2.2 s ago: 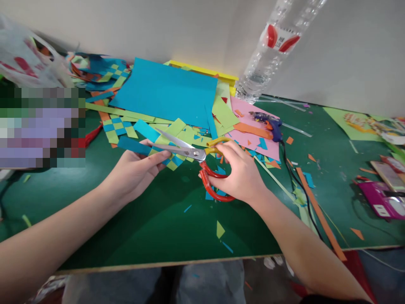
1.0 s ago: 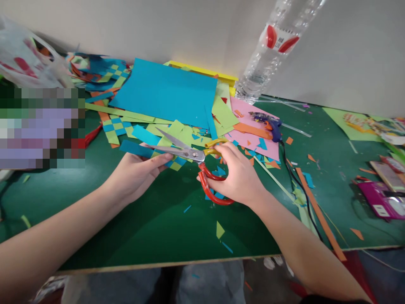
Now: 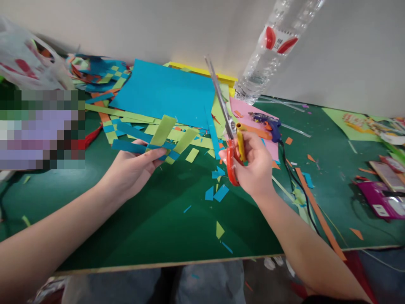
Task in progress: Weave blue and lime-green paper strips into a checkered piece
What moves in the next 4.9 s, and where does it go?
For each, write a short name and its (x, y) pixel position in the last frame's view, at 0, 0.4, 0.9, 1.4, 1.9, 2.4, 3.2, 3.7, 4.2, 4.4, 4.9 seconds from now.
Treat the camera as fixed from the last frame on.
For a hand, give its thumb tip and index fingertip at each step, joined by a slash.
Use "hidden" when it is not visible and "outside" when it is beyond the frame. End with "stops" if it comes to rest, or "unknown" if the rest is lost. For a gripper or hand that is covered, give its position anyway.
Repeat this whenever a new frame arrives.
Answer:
scissors with red and yellow handles: (231, 131) (231, 129) (217, 154) (215, 156) (212, 161) stops
blue and lime-green woven paper piece: (158, 146) (158, 154) (157, 163) (156, 166) (159, 170) (157, 170) stops
left hand: (167, 148)/(155, 145) (154, 156)/(155, 153) (153, 169)/(160, 167) (151, 173)/(158, 173) (151, 177)/(158, 177) (152, 175)/(160, 175) (157, 171)/(158, 167) (154, 161)/(159, 163) (153, 160)/(159, 162) (154, 163)/(159, 163) (152, 156)/(158, 163)
right hand: (219, 152)/(230, 140) (224, 148)/(237, 124) (223, 157)/(225, 139) (219, 160)/(222, 141) (216, 165)/(219, 145) (216, 165)/(218, 147) (216, 164)/(220, 149) (220, 161)/(221, 150) (223, 157)/(223, 154) (218, 161)/(223, 153) (216, 164)/(221, 151)

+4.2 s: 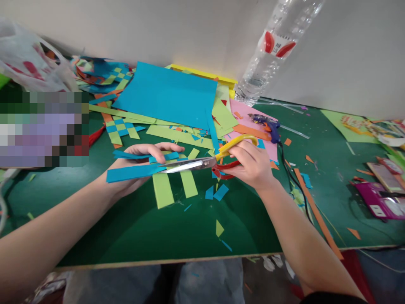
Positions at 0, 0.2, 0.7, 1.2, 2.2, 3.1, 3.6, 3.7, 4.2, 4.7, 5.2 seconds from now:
scissors with red and yellow handles: (211, 161) (211, 162) (210, 162) (210, 163) (208, 165) (207, 165) (205, 167) (205, 167) (212, 157) (226, 133) (224, 138)
blue and lime-green woven paper piece: (159, 167) (159, 167) (158, 167) (159, 168) (160, 168) (159, 168) (161, 169) (160, 169) (160, 165) (165, 153) (164, 152)
left hand: (156, 159)/(161, 161) (157, 162)/(161, 162) (155, 155)/(161, 162) (156, 158)/(161, 161) (160, 160)/(164, 163) (161, 157)/(163, 162) (161, 160)/(165, 164) (162, 160)/(166, 164) (162, 161)/(163, 159) (165, 154)/(163, 150) (168, 147)/(166, 143)
right hand: (223, 157)/(223, 154) (218, 161)/(223, 153) (216, 164)/(222, 151) (215, 165)/(221, 150) (216, 163)/(220, 154) (213, 167)/(219, 154) (214, 163)/(218, 156) (215, 162)/(218, 157) (217, 159)/(225, 151) (229, 144)/(236, 135) (229, 150)/(235, 140)

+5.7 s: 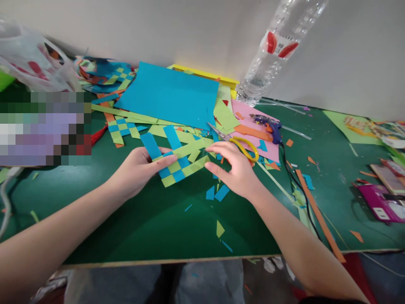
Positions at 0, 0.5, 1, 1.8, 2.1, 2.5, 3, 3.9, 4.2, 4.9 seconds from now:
scissors with red and yellow handles: (225, 139) (225, 139) (225, 139) (225, 139) (225, 139) (225, 139) (226, 138) (230, 133) (234, 128) (207, 157)
blue and lime-green woven paper piece: (172, 161) (172, 161) (167, 154) (189, 181) (195, 165) (188, 170) (172, 147) (164, 138) (164, 139) (165, 143)
left hand: (178, 156)/(175, 157) (178, 157)/(173, 159) (171, 148)/(169, 149) (187, 185)/(190, 182) (176, 163)/(182, 149) (178, 157)/(184, 164) (161, 145)/(164, 144) (147, 138)/(153, 139) (148, 137)/(153, 138) (154, 137)/(159, 139)
right hand: (205, 165)/(205, 152) (228, 140)/(220, 142) (246, 131)/(241, 139) (196, 187)/(190, 174) (213, 168)/(201, 169) (210, 176)/(198, 181) (235, 142)/(236, 128) (234, 149)/(242, 137) (233, 149)/(245, 128) (220, 170)/(218, 148)

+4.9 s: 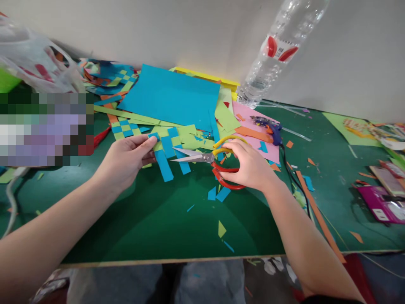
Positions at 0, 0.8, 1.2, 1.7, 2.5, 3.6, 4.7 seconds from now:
scissors with red and yellow handles: (209, 158) (207, 160) (207, 159) (210, 155) (208, 158) (207, 158) (230, 128)
left hand: (158, 138)/(161, 140) (159, 140)/(163, 141) (160, 142)/(165, 142) (163, 143)/(160, 142) (167, 146)/(162, 146) (168, 147)/(164, 148) (163, 143)/(159, 142)
right hand: (221, 171)/(220, 150) (221, 171)/(217, 150) (220, 168)/(217, 151) (223, 164)/(220, 147) (219, 168)/(218, 150) (220, 166)/(216, 149) (237, 144)/(242, 130)

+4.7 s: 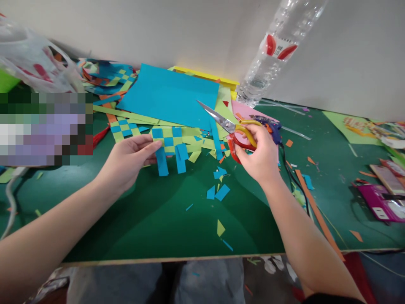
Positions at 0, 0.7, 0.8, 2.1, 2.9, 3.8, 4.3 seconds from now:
scissors with red and yellow handles: (229, 127) (215, 144) (214, 144) (206, 154) stops
blue and lime-green woven paper piece: (169, 140) (154, 126) (154, 126) (171, 138) (173, 141) stops
left hand: (162, 142)/(157, 141) (145, 130)/(147, 127) (145, 130)/(146, 128) (164, 143)/(158, 139) (166, 146)/(158, 138) stops
right hand: (236, 142)/(241, 129) (229, 151)/(226, 139) (229, 150)/(227, 138) (218, 165)/(219, 146) (217, 168)/(216, 148) (219, 165)/(215, 146) (219, 165)/(215, 146)

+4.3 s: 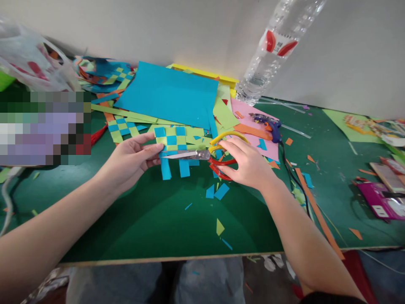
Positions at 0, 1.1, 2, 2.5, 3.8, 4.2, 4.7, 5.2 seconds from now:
scissors with red and yellow handles: (205, 155) (226, 128) (225, 134) (224, 137) (219, 139) stops
blue and lime-green woven paper piece: (171, 141) (170, 140) (175, 142) (179, 159) (192, 171) (192, 172) (192, 177) (196, 164)
left hand: (163, 145)/(155, 136) (163, 147)/(156, 136) (157, 147)/(166, 141) (166, 156)/(179, 156) (181, 179)/(192, 176) (183, 182)/(194, 183) (182, 186)/(194, 191) (164, 171)/(169, 189)
right hand: (218, 164)/(214, 145) (235, 141)/(239, 128) (232, 147)/(235, 136) (230, 148)/(234, 138) (203, 181)/(195, 181) (201, 183)/(194, 184) (199, 190)/(195, 185) (209, 178)/(203, 178)

